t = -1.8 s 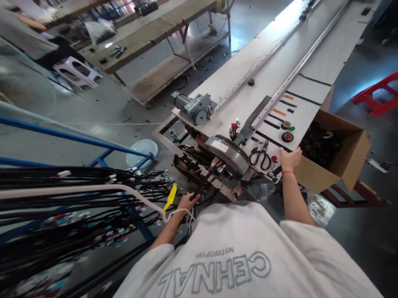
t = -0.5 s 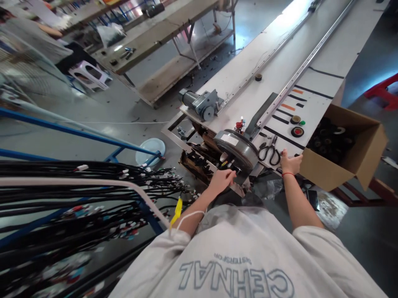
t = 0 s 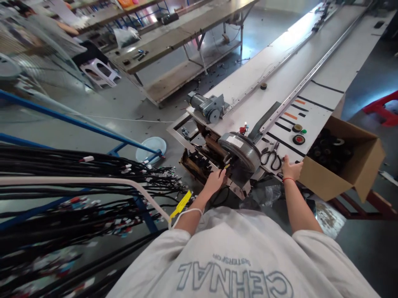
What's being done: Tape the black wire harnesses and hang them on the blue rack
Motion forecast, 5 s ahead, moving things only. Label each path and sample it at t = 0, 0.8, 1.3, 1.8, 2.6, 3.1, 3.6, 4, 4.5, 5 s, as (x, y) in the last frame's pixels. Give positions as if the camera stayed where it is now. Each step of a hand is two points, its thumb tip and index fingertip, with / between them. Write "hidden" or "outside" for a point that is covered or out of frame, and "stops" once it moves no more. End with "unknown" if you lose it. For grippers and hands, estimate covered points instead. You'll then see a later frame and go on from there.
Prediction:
black wire harness: (225, 170) (217, 175) (223, 171) (216, 184) (222, 175) (224, 172) (231, 170) (230, 170) (214, 185) (219, 175)
left hand: (225, 170)/(224, 178) (217, 177)/(218, 184) (224, 169)/(224, 178) (218, 189)/(216, 194) (221, 177)/(221, 184) (221, 166)/(225, 168) (238, 175)/(231, 161) (237, 177)/(225, 163) (216, 189)/(213, 193) (224, 177)/(223, 179)

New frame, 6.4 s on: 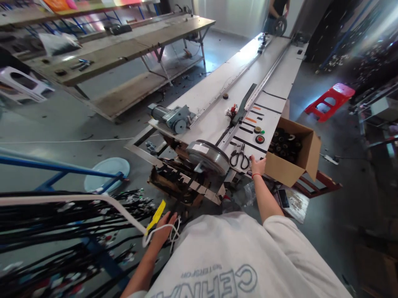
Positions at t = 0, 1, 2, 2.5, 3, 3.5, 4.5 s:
black-handled scissors: (240, 157) (240, 157) (240, 157) (240, 157) (245, 162) (192, 178) (239, 164)
black wire harness: hidden (188, 193) (193, 182) (198, 176) (188, 157) (186, 158) (206, 172)
right hand: (252, 155)/(264, 158) (254, 155)/(264, 158) (249, 152)/(259, 152) (212, 138)/(214, 150) (244, 170)/(249, 163) (190, 169)/(189, 190) (260, 137)/(263, 133)

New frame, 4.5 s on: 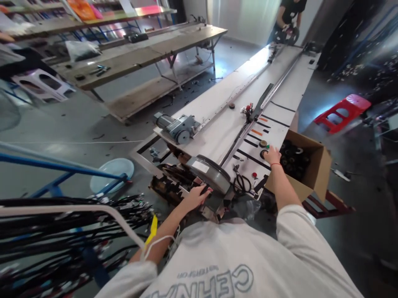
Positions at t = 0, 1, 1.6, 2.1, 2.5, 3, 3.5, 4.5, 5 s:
black wire harness: (205, 190) (172, 209) (196, 196) (190, 190) (190, 193) (184, 204) (187, 207) (192, 199) (189, 205)
left hand: (211, 191)/(210, 193) (178, 210)/(172, 218) (196, 201)/(198, 206) (184, 192)/(185, 199) (190, 196)/(190, 202) (190, 204)/(192, 205) (186, 213)/(186, 220) (197, 199)/(195, 202) (191, 210)/(189, 213)
right hand: (265, 153)/(268, 147) (264, 153)/(267, 147) (256, 151)/(259, 145) (198, 190)/(197, 186) (196, 189)/(192, 181) (196, 195)/(189, 189) (254, 172)/(267, 175) stops

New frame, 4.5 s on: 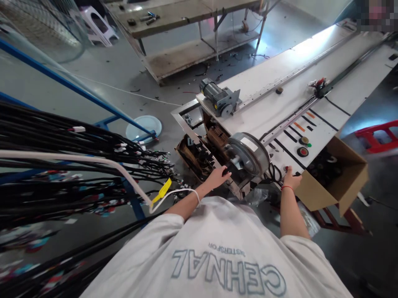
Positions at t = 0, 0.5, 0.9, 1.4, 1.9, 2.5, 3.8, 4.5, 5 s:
black wire harness: (226, 171) (218, 176) (209, 179) (223, 172) (227, 171) (216, 176) (211, 178) (229, 168) (211, 178)
left hand: (231, 173)/(227, 175) (219, 181)/(216, 183) (207, 183)/(204, 189) (223, 174)/(219, 180) (232, 174)/(227, 176) (219, 180)/(216, 183) (207, 181)/(207, 183) (232, 170)/(229, 175) (212, 182)/(209, 185)

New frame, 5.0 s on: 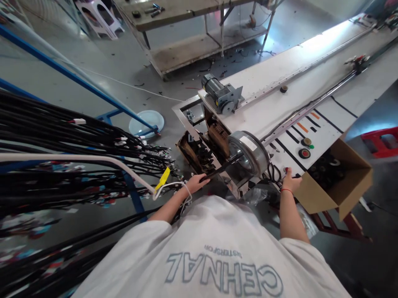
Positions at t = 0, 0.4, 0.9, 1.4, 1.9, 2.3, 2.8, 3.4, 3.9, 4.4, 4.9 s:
black wire harness: (210, 176) (219, 173) (225, 166) (224, 171) (225, 167) (219, 174) (227, 168) (223, 175) (221, 176) (225, 171) (231, 148)
left hand: (210, 180)/(207, 183) (218, 175)/(216, 182) (228, 167)/(226, 173) (229, 166)/(229, 172) (229, 161)/(229, 170) (220, 171)/(219, 182) (231, 166)/(229, 175) (224, 176)/(222, 183) (231, 167)/(224, 175) (237, 158)/(234, 165) (232, 154)/(226, 152)
right hand: (289, 169)/(297, 175) (289, 169)/(297, 176) (290, 169)/(297, 175) (290, 169)/(297, 176) (289, 169)/(296, 176) (288, 169)/(297, 175) (288, 169)/(296, 175) (288, 169)/(296, 175) (291, 159)/(300, 159) (252, 129)/(247, 138) (266, 187)/(267, 186)

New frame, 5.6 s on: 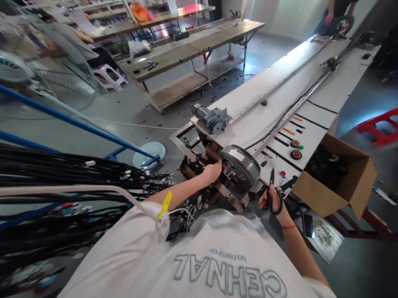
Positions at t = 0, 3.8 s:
right hand: (269, 185)/(265, 200) outside/(88, 271)

